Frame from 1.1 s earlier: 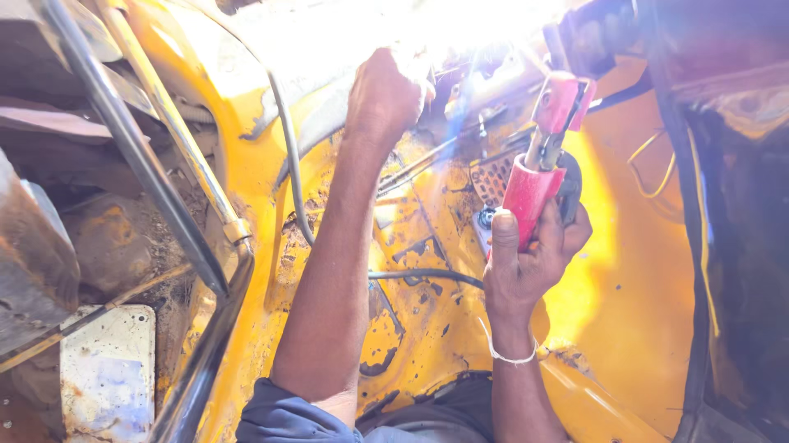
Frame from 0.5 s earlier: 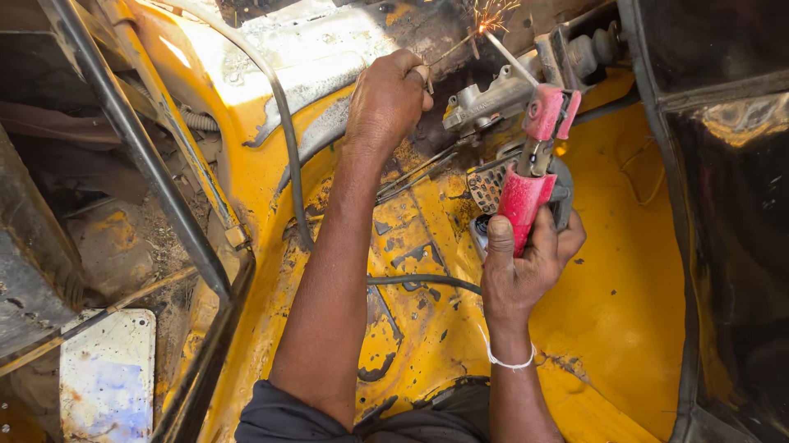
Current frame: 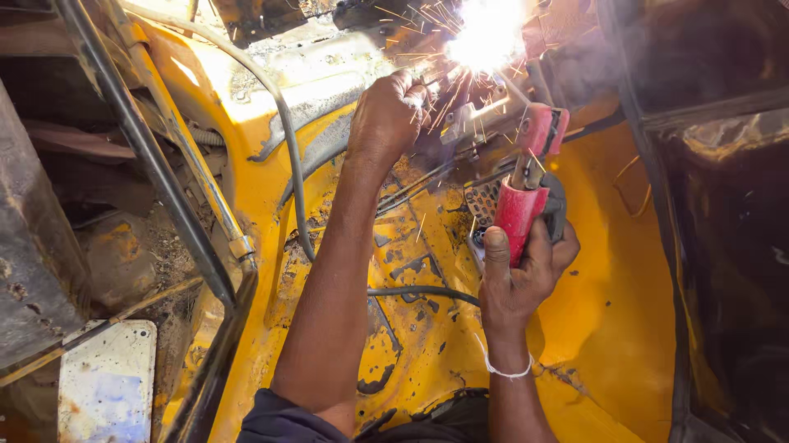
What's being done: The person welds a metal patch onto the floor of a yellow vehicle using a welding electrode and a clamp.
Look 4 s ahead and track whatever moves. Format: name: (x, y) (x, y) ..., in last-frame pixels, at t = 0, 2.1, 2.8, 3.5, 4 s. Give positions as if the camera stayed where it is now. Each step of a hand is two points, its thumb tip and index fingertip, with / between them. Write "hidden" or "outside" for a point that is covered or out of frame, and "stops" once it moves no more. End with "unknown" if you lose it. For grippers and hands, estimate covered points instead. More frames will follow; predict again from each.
red electrode holder with welding electrode: (525, 191) (527, 202) stops
thin metal filler rod: (436, 78) hidden (448, 87) (431, 100) (427, 97)
left hand: (426, 84)/(418, 80) (408, 152)/(406, 158) (422, 105)/(430, 111) (421, 108)/(429, 119) (418, 108)/(426, 117)
right hand: (492, 229)/(529, 204) (494, 237)/(529, 214) stops

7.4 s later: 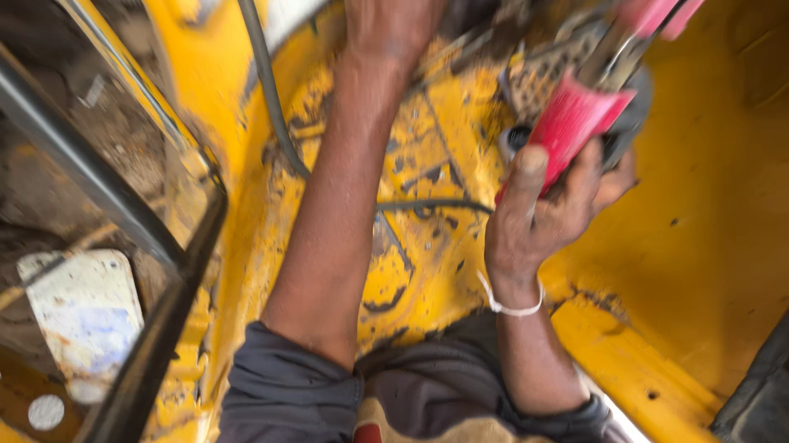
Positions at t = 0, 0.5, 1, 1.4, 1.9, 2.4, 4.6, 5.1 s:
red electrode holder with welding electrode: (589, 96) (568, 101) (576, 125) (540, 112) (517, 106) (528, 107) (555, 156) (544, 116)
right hand: (526, 155)/(580, 127) (512, 149)/(568, 122) (513, 170)/(570, 134) (491, 153)/(556, 133) (483, 149)/(547, 127) (489, 153)/(552, 126) (508, 203)/(564, 165) (498, 162)/(565, 134)

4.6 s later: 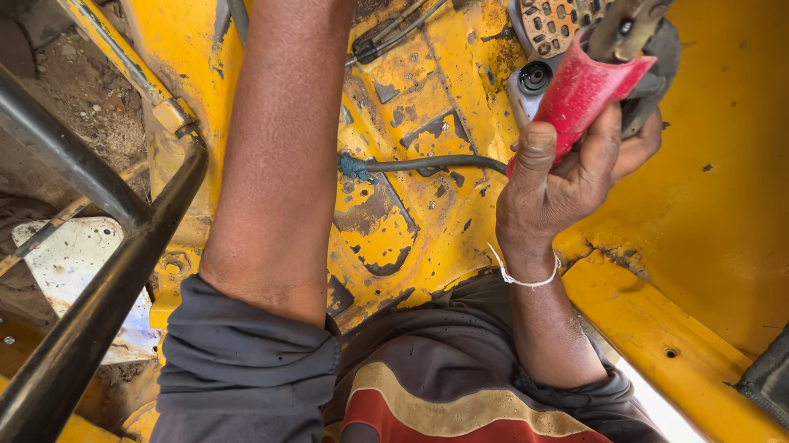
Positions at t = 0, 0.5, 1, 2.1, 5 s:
red electrode holder with welding electrode: (604, 64) (595, 4) (557, 56) (538, 64) (551, 16)
right hand: (539, 128)/(611, 79) (528, 74)/(621, 30) (510, 106)/(584, 78) (499, 113)/(580, 82) (501, 88)/(596, 56)

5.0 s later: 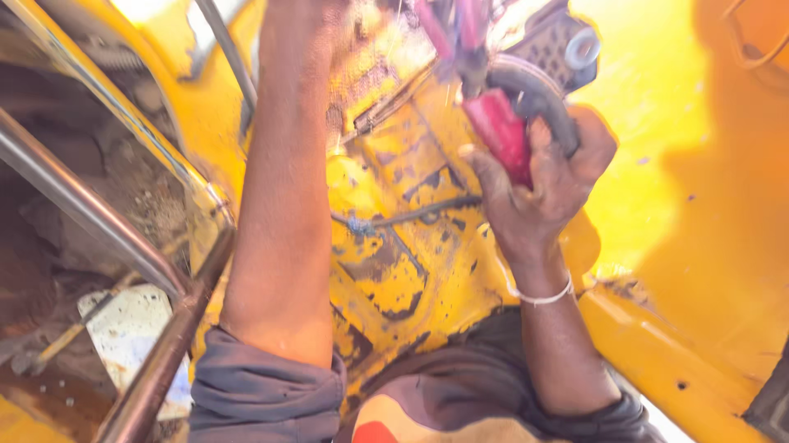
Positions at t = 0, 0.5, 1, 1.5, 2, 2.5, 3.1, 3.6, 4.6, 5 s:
red electrode holder with welding electrode: (486, 101) (482, 121) (478, 120) (479, 119) (513, 154) (556, 79) (525, 57) (567, 133) (474, 105) (477, 113)
thin metal filler rod: hidden outside outside outside outside outside outside outside (367, 23) (368, 9)
right hand: (463, 156)/(527, 122) (466, 175)/(521, 134) (465, 170)/(522, 129) (467, 171)/(519, 135) (478, 196)/(538, 162) (509, 145)/(564, 108) (484, 123)/(537, 93) (507, 177)/(554, 132) (463, 157)/(516, 120) (464, 164)/(516, 130)

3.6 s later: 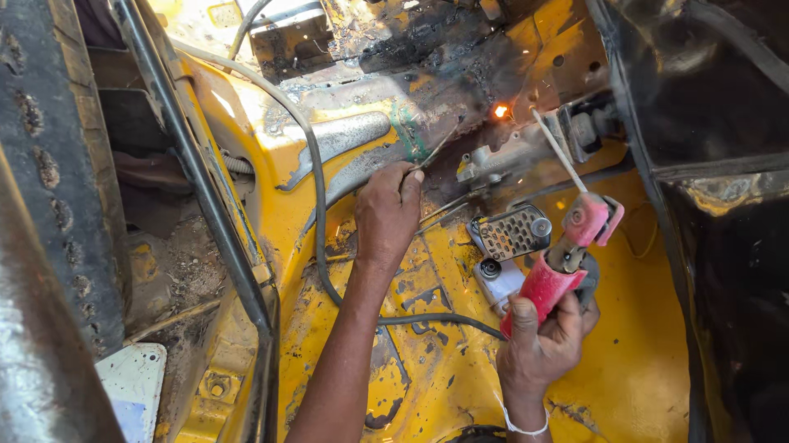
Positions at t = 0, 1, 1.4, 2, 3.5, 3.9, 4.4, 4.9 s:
red electrode holder with welding electrode: (557, 271) (491, 241) (493, 246) (501, 240) (495, 253) (501, 242) (500, 240) (489, 272)
thin metal filler rod: (436, 149) (429, 175) (433, 168) (434, 172) (447, 167) stops
left hand: (416, 173)/(413, 168) (411, 197)/(406, 189) (414, 196)/(406, 191) (414, 199)/(407, 193) (424, 192)/(416, 186) (423, 193)/(416, 186) (421, 192)/(414, 184) (428, 186)/(421, 180)
right hand: (517, 292)/(546, 270) (477, 275)/(519, 258) (478, 280)/(519, 264) (483, 271)/(525, 255) (482, 280)/(526, 264) (486, 275)/(525, 259) (487, 274)/(526, 257) (476, 299)/(520, 281)

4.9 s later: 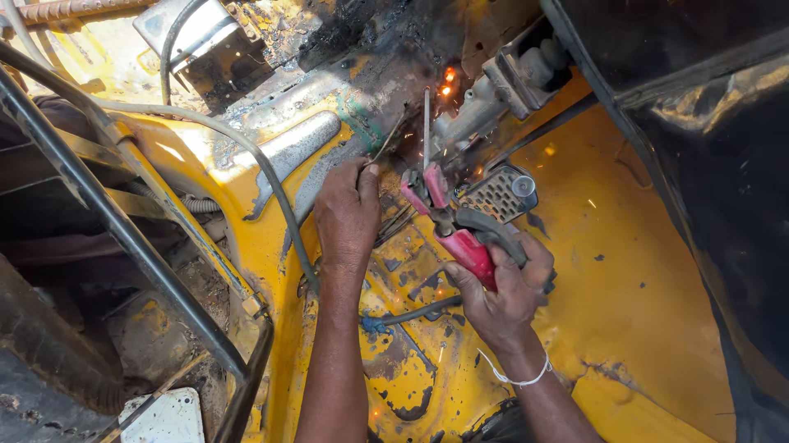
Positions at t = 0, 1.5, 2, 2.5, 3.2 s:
red electrode holder with welding electrode: (455, 237) (507, 217) (499, 214) (495, 204) (491, 202)
right hand: (449, 267)/(487, 238) (487, 249)/(506, 227) (480, 238)/(503, 218) (477, 240)/(498, 220) (474, 241)/(496, 219)

